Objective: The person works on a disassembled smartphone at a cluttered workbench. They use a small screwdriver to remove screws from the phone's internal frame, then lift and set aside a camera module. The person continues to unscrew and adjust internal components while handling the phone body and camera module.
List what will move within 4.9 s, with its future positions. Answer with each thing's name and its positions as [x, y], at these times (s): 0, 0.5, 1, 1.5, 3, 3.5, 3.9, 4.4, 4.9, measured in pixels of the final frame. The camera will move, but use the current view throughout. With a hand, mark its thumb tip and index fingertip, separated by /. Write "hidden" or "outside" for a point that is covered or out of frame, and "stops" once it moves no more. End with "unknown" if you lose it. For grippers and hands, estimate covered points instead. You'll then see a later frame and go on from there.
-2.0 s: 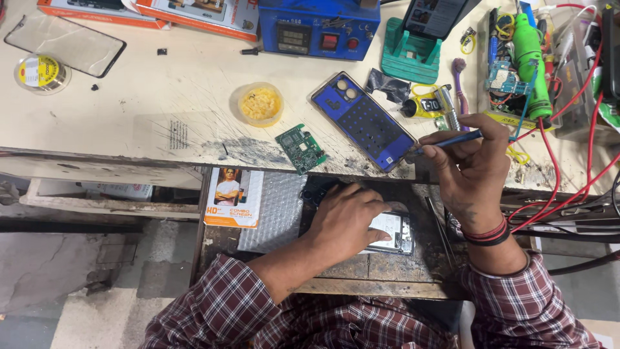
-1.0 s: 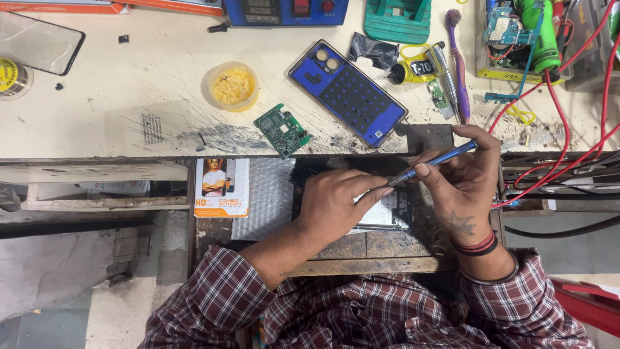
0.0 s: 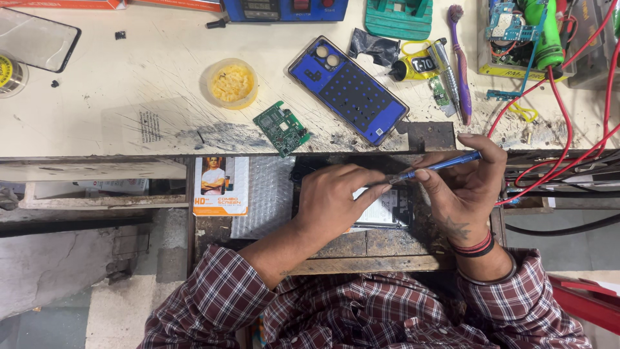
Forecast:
small blue screwdriver: [435, 167] [452, 182] [453, 181] [442, 185] [433, 182] stops
left hand: [385, 190]/[378, 180] [383, 219]/[383, 185] stops
right hand: [421, 169]/[462, 144] [437, 183]/[477, 154] [434, 182]/[471, 156] [429, 190]/[449, 162] [420, 187]/[438, 158] [421, 190]/[438, 160] [421, 184]/[445, 158] [422, 186]/[438, 155] [418, 187]/[437, 158]

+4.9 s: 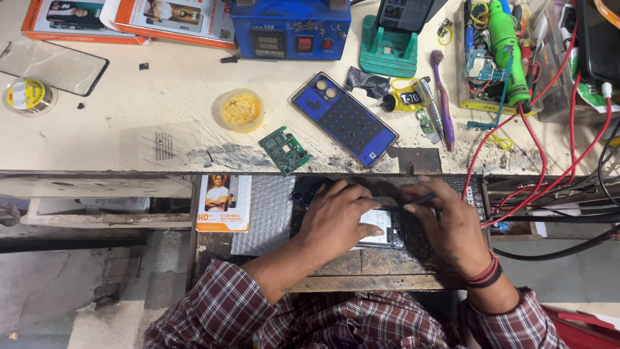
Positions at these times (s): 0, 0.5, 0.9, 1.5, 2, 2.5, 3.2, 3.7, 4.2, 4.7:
small blue screwdriver: [421, 200] [424, 200] [453, 169] [426, 130] [428, 193] [423, 198] [418, 205] [454, 216] [443, 225] [436, 228]
left hand: [377, 237]/[375, 207] [378, 237]/[376, 207] [377, 237]/[375, 206] [380, 230]/[377, 203] [386, 215]/[377, 195] [379, 210]/[374, 202] [379, 214]/[370, 207] [381, 243]/[382, 205] stops
right hand: [409, 208]/[425, 180] [409, 209]/[428, 178] [433, 173]/[474, 152] [410, 134]/[451, 115] [417, 197]/[456, 177] [414, 202]/[445, 183] [410, 208]/[440, 190] [445, 219]/[477, 199] [434, 226]/[460, 202] [427, 229]/[444, 211]

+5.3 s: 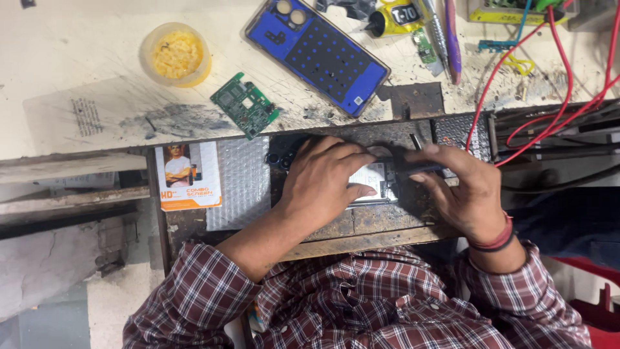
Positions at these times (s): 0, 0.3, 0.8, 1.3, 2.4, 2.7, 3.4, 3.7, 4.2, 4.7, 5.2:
small blue screwdriver: [423, 171] [421, 171] [424, 169] [423, 167] [451, 137] [448, 65] [425, 57] [438, 120] [420, 131] [418, 134] [414, 139]
left hand: [371, 195]/[369, 157] [370, 196]/[368, 159] [370, 195]/[368, 157] [370, 194]/[367, 158] [370, 190]/[370, 156] [371, 188]/[370, 156] [373, 183]/[371, 150] [378, 170]/[370, 140] [372, 163]/[367, 153] [371, 162]/[362, 154] [373, 165]/[362, 149]
right hand: [415, 174]/[430, 148] [417, 174]/[427, 151] [416, 172]/[424, 149] [412, 174]/[425, 148] [428, 146]/[472, 102] [427, 74]/[484, 33] [407, 68]/[459, 16] [423, 124]/[470, 86] [409, 138]/[447, 96] [406, 141]/[445, 102] [404, 144]/[439, 108]

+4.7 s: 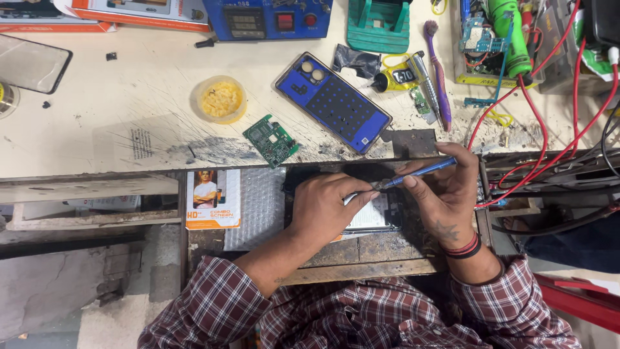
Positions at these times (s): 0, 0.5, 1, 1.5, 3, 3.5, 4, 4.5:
small blue screwdriver: [417, 174] [413, 177] [455, 185] [440, 193] [431, 211] [418, 218] stops
left hand: [375, 197]/[368, 189] [377, 199]/[367, 185] [376, 215]/[372, 186] [374, 217]/[370, 191] stops
right hand: [406, 179]/[439, 147] [404, 182]/[434, 153] [447, 187]/[483, 164] [429, 193]/[465, 171] [417, 213]/[445, 188] [408, 225]/[419, 202] [407, 222]/[416, 199] [407, 220]/[416, 195]

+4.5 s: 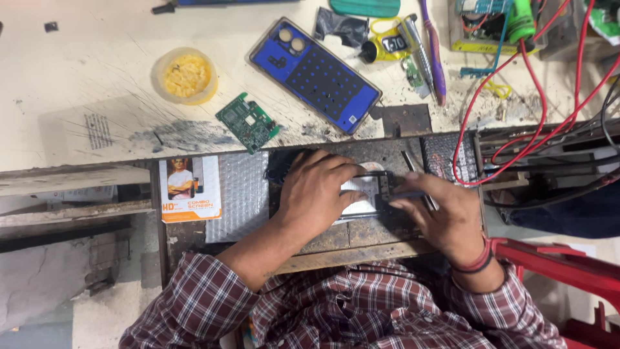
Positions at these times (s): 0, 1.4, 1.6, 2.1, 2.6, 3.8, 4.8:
small blue screwdriver: [408, 195] [405, 197] [405, 196] [407, 196] [439, 123] [424, 160] [454, 173]
left hand: [362, 200]/[360, 173] [362, 201]/[357, 174] [362, 199]/[359, 173] [362, 199]/[359, 172] [363, 197]/[358, 172] [371, 184]/[370, 173] [370, 196]/[370, 169]
right hand: [398, 201]/[408, 175] [395, 204]/[406, 179] [392, 203]/[411, 176] [392, 204]/[412, 176] [414, 132]/[464, 106] [412, 164]/[454, 137] [443, 171]/[490, 154]

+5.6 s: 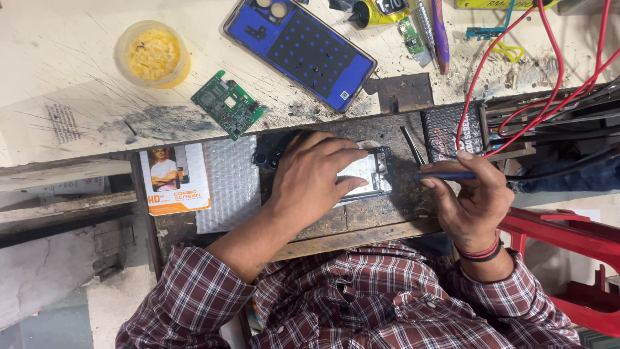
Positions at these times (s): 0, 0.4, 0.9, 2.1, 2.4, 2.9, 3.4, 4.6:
small blue screwdriver: [441, 176] [431, 176] [420, 182] [411, 172] [414, 170] [412, 173] [416, 172] [459, 125]
right hand: [424, 179]/[462, 152] [420, 178]/[452, 156] [416, 183]/[433, 166] [411, 172]/[425, 153] [410, 172]/[430, 151] [414, 173]/[421, 151] [411, 178]/[422, 154] [428, 131]/[486, 95]

